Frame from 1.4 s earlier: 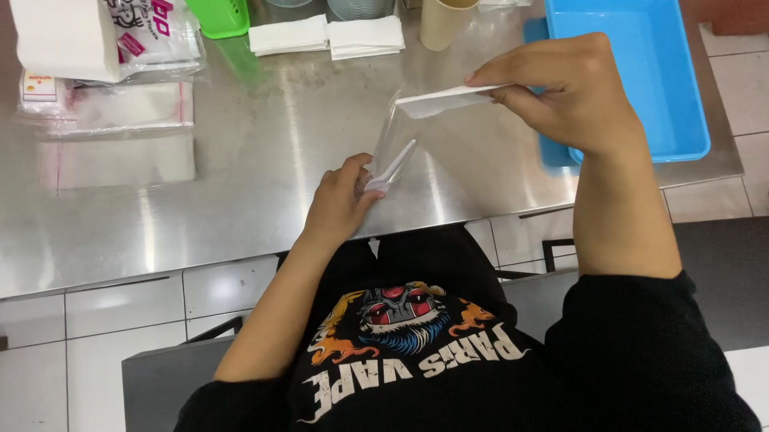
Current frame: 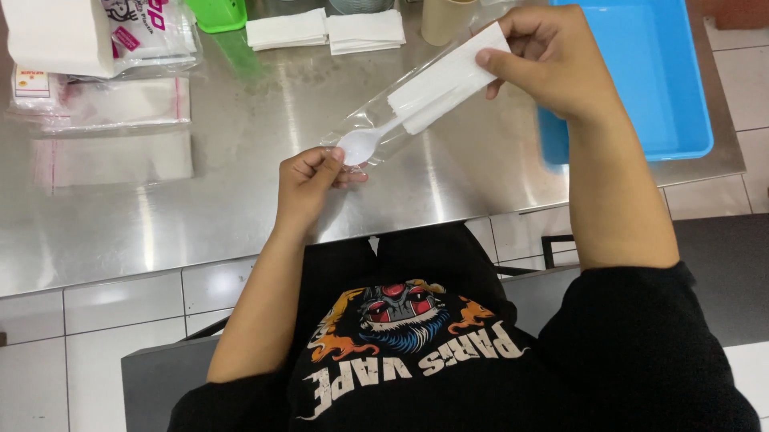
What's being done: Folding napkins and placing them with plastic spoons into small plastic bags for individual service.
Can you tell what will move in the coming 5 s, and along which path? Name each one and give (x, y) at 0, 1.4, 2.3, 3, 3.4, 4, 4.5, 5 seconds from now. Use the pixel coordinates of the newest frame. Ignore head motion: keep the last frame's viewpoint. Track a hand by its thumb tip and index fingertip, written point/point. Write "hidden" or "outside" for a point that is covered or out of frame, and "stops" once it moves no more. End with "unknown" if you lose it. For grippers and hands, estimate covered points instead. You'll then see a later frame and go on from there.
folded white napkin: (449, 79) (404, 112) (379, 69) (381, 135) (380, 144) (383, 151) stops
white plastic spoon: (392, 125) (398, 122) (382, 77) (384, 149) (381, 154) stops
small clear plastic bag: (415, 102) (408, 111) (384, 59) (381, 132) (380, 139) (385, 145) stops
brown paper cup of toothpicks: (446, 17) (446, 17) (446, 17) (446, 17) (446, 17) (446, 17) outside (444, 2)
left hand: (341, 153)/(352, 161) (335, 138)/(346, 147) (347, 136)/(359, 139) (376, 153)/(364, 131) (377, 158)/(354, 128) (344, 137)/(323, 109) (351, 132)/(329, 102) (432, 23)/(431, 25)
right hand: (479, 56)/(478, 53) (454, 92)/(450, 82) (393, 111)/(410, 52) (387, 155)/(394, 145) (389, 156)/(404, 135) (437, 95)/(457, 70) (423, 26)/outside (435, 18)/outside

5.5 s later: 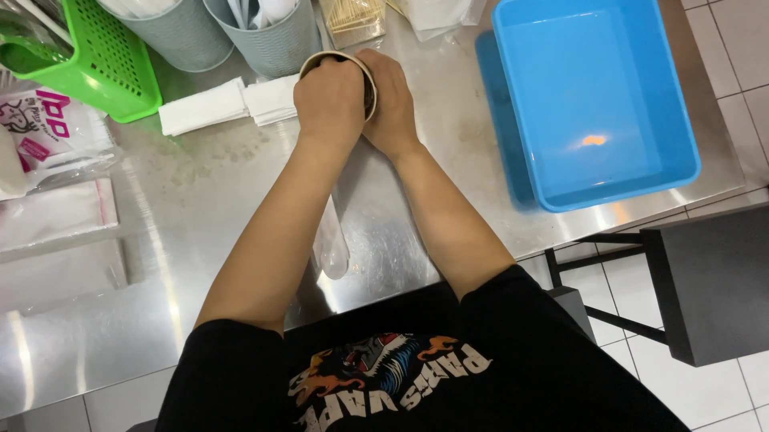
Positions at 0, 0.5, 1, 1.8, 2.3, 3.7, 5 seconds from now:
folded white napkin: (329, 230) (329, 230) (329, 230) (329, 230) (323, 219) (293, 188) (292, 171)
white plastic spoon: (332, 234) (332, 234) (332, 234) (332, 234) (328, 228) (298, 195) (292, 177)
small clear plastic bag: (332, 226) (332, 226) (332, 226) (332, 226) (322, 216) (288, 180) (295, 158)
brown paper cup of toothpicks: (346, 84) (349, 81) (359, 53) (180, 357) stops
wooden toothpick: hidden hidden (312, 97) (245, 203) hidden (389, 214) (297, 233)
left hand: (339, 100)/(348, 93) (326, 102)/(335, 89) (300, 124)/(305, 129) (232, 230)/(238, 231) (314, 258)/(287, 224) (308, 250)/(294, 238) (257, 238)/(242, 215)
right hand: (344, 95)/(356, 58) (339, 94)/(356, 57) (348, 87)/(385, 43) (304, 178)/(300, 158) (352, 201)/(342, 197) (388, 208)/(378, 201) (292, 232)/(294, 226)

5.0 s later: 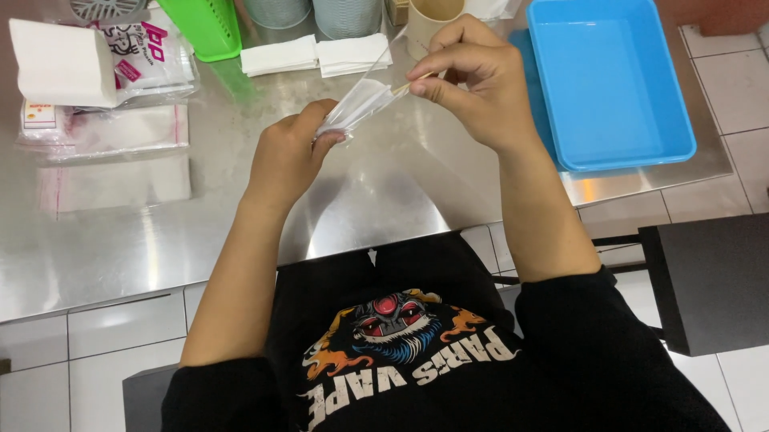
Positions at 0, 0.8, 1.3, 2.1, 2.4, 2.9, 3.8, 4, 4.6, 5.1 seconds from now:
folded white napkin: (358, 106) (358, 102) (361, 99) (362, 89) (356, 79) (361, 80) (308, 55) (279, 60) (322, 103) (364, 121)
white plastic spoon: (356, 113) (355, 109) (363, 102) (363, 91) (358, 87) (356, 87) (313, 67) (288, 73) (330, 114) (358, 128)
small clear plastic bag: (363, 94) (365, 88) (368, 84) (366, 78) (359, 73) (361, 72) (307, 55) (275, 58) (318, 96) (385, 109)
wooden toothpick: (411, 83) (394, 95) (386, 99) (382, 100) (381, 92) hidden hidden (314, 79) hidden hidden
left hand: (340, 135)/(334, 109) (337, 134)/(332, 108) (346, 140)/(337, 110) (355, 138)/(348, 110) (361, 132)/(352, 104) (365, 131)/(355, 106) (343, 110)/(325, 98) (329, 114)/(318, 98) (350, 144)/(341, 131) (321, 124)/(325, 121)
right hand: (407, 82)/(411, 75) (400, 85)/(402, 81) (401, 69)/(396, 68) (393, 67)/(423, 6) (361, 109)/(393, 6) (367, 107)/(384, 51) (352, 138)/(357, 102) (345, 149)/(351, 109) (356, 144)/(356, 114) (450, 124)/(426, 108)

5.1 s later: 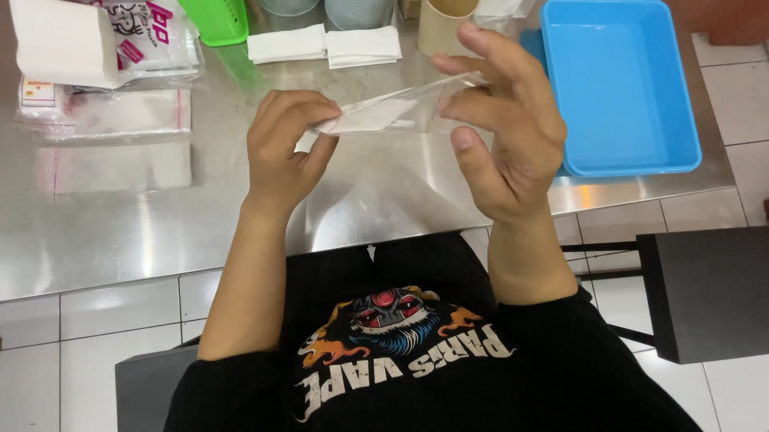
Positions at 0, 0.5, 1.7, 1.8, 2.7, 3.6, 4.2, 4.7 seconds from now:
folded white napkin: (373, 116) (340, 114) (354, 79) (355, 75) (364, 78) (356, 87) (441, 20) outside
white plastic spoon: (367, 124) hidden (340, 93) (341, 85) (364, 87) (355, 90) (433, 24) outside
small clear plastic bag: (394, 106) (362, 116) (360, 88) (361, 81) (376, 75) (358, 79) (444, 18) outside
wooden toothpick: hidden (337, 77) (337, 106) (341, 108) (367, 122) hidden hidden hidden
left hand: (330, 118)/(335, 115) (262, 95)/(304, 98) (283, 83)/(282, 78) (290, 85)/(280, 70) (315, 124)/(322, 99) (362, 125)/(353, 111) outside outside
right hand: (468, 127)/(442, 109) (413, 131)/(392, 107) (410, 129)/(408, 80) (404, 108)/(398, 84) (376, 81)/outside (355, 93)/outside (441, 13)/(447, 11) outside

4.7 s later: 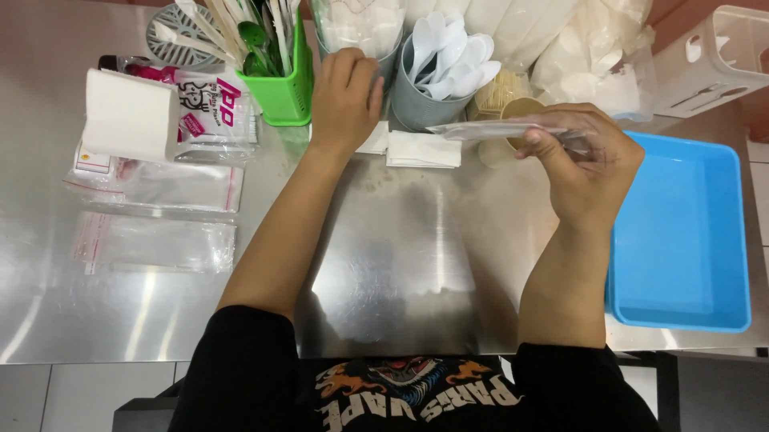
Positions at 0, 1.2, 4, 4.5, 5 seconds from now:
small clear plastic bag: (511, 128) (368, 29) (341, 27) (331, 22) hidden
left hand: (375, 76)/(374, 65) (358, 93)/(352, 73) (352, 114)/(343, 59) (351, 115)/(342, 58) (360, 128)/(352, 89)
right hand: (528, 126)/(533, 124) outside/(415, 15) (353, 19)/(352, 23) (340, 29)/(347, 27) outside/(473, 32)

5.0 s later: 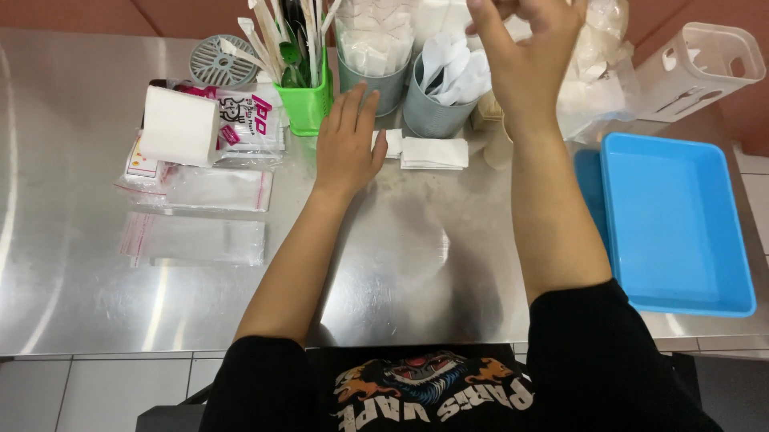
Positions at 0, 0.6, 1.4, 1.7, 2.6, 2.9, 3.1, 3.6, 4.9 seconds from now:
small clear plastic bag: (192, 240) (192, 240) (192, 240) (192, 240) (197, 244) (195, 250) (203, 264) hidden (439, 283)
left hand: (381, 129)/(375, 95) (378, 267)/(384, 251) (352, 275)/(355, 264) (270, 261)/(249, 250) (256, 259)/(250, 275) (246, 261)/(245, 276) (285, 262)/(279, 278) (446, 266)/(444, 292) (421, 311)/(427, 264)
right hand: outside/(479, 36) (486, 255)/(490, 250) (472, 273)/(478, 258) (471, 271)/(478, 258) (470, 266)/(476, 255) (471, 266)/(477, 254) (468, 268)/(480, 255) (429, 289)/(443, 244) (451, 312)/(451, 255)

